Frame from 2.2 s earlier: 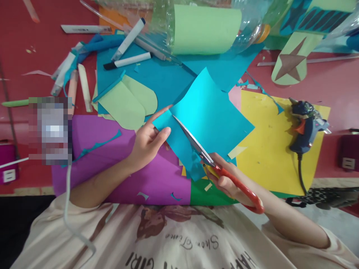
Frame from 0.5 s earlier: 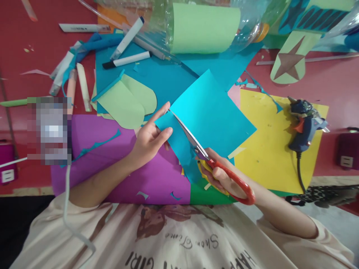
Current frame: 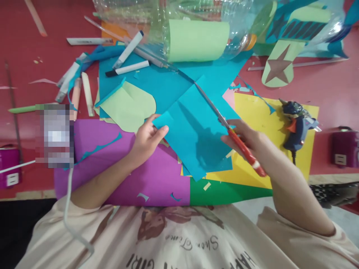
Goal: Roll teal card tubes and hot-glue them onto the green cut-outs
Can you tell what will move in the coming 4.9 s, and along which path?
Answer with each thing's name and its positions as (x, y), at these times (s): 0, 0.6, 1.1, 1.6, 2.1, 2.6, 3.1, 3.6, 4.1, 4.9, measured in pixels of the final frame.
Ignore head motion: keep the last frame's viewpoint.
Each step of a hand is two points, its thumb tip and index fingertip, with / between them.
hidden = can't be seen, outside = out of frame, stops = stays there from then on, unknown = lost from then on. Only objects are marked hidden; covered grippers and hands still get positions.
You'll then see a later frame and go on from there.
scissors with red and yellow handles: (230, 131) (230, 106) stops
teal card strip: (181, 146) (186, 164) (187, 161) (200, 116) (193, 115) (198, 123) (191, 127) stops
left hand: (172, 127)/(169, 120) (181, 143)/(180, 142) (183, 141)/(162, 149) (174, 132)/(170, 116) (145, 106)/(163, 108) (176, 142)/(176, 130) (176, 129)/(170, 120) (180, 133)/(179, 121) (179, 131)/(176, 122) (179, 132)/(176, 123)
right hand: (218, 138)/(220, 131) (228, 119)/(229, 103) (180, 155)/(193, 156) (203, 116)/(209, 130) (201, 117)/(201, 127) (192, 125)/(195, 138) (191, 132)/(189, 145) (187, 129)/(190, 142) (190, 126)/(191, 138) (188, 125)/(194, 136)

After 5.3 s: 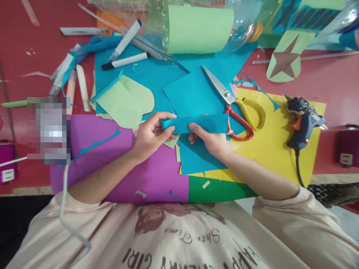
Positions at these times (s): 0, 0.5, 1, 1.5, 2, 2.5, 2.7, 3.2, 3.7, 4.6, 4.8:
teal card strip: (192, 123) (195, 120) (197, 118) (197, 118) (196, 118) (196, 118) (197, 117) (196, 118) (196, 118) (190, 123) (182, 125)
left hand: (177, 129)/(175, 120) (172, 121)/(168, 113) (171, 123)/(163, 112) (169, 121)/(171, 120) (167, 121)/(172, 116) (168, 122)/(171, 111) (169, 124)/(170, 115) (170, 124)/(174, 121) (172, 124)/(177, 119) (173, 126)/(180, 121) (174, 128)/(182, 124)
right hand: (187, 121)/(193, 137) (191, 118)/(195, 135) (192, 116)/(197, 133) (194, 114)/(197, 133) (191, 116)/(196, 133) (193, 115)/(196, 133) (195, 114)/(196, 131) (195, 115)/(196, 132) (194, 115)/(197, 134) (194, 121)/(194, 129) (192, 125)/(192, 129)

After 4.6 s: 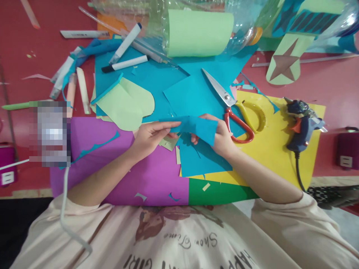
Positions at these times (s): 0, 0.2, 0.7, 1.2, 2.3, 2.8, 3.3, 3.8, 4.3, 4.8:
teal card strip: (190, 126) (183, 128) (178, 135) (178, 134) (179, 131) (179, 132) (180, 133) (180, 131) stops
left hand: (173, 129)/(180, 124) (175, 130)/(182, 127) (177, 137)/(183, 133) (177, 137)/(182, 143) (174, 128)/(178, 120) (174, 130)/(178, 119) (174, 130)/(179, 124) (173, 127)/(179, 124) (169, 123)/(175, 120) (169, 123)/(175, 120)
right hand: (194, 125)/(194, 132) (192, 129)/(192, 131) (189, 132)/(191, 134) (190, 132)/(194, 136) (190, 131)/(194, 136) (192, 128)/(196, 133) (194, 129)/(198, 135) (193, 125)/(196, 132) (187, 132)/(192, 140) (188, 133)/(195, 142)

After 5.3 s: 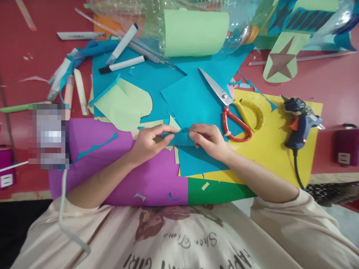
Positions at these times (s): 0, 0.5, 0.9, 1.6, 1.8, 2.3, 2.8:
teal card strip: (180, 138) (179, 145) (177, 145) (174, 143) stops
left hand: (175, 135)/(178, 133) (170, 138)/(176, 143) (173, 141)/(176, 148) (183, 145)/(188, 145) (183, 144)/(186, 147) (189, 145)/(185, 151) (187, 143)/(190, 150)
right hand: (188, 133)/(194, 144) (189, 136)/(188, 143) (184, 137)/(184, 133) (185, 135)/(190, 139) stops

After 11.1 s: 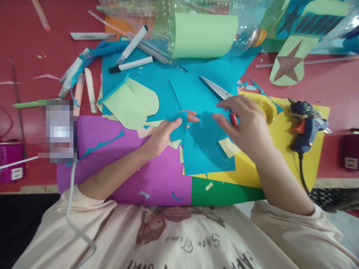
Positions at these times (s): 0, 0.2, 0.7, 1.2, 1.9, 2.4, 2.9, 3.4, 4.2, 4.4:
teal card strip: (178, 126) (178, 125) (191, 113) (189, 116) (188, 116) (188, 118) (187, 118) (180, 112) (186, 111) (187, 117)
left hand: (183, 116)/(194, 125) (182, 117)/(195, 117) (182, 126)/(178, 112) (183, 129)/(181, 105) (184, 133)/(179, 111) (183, 133)/(176, 114) (183, 129)/(181, 120) (182, 121)/(173, 119) (169, 118)/(181, 123) (180, 123)/(183, 125)
right hand: (211, 115)/(210, 110) (178, 132)/(187, 139) (190, 116)/(200, 128) (185, 120)/(199, 129) (183, 123)/(198, 130) (188, 122)/(195, 133) (184, 125)/(195, 134) (198, 113)/(190, 106) (198, 114)/(185, 111) (199, 115)/(186, 110)

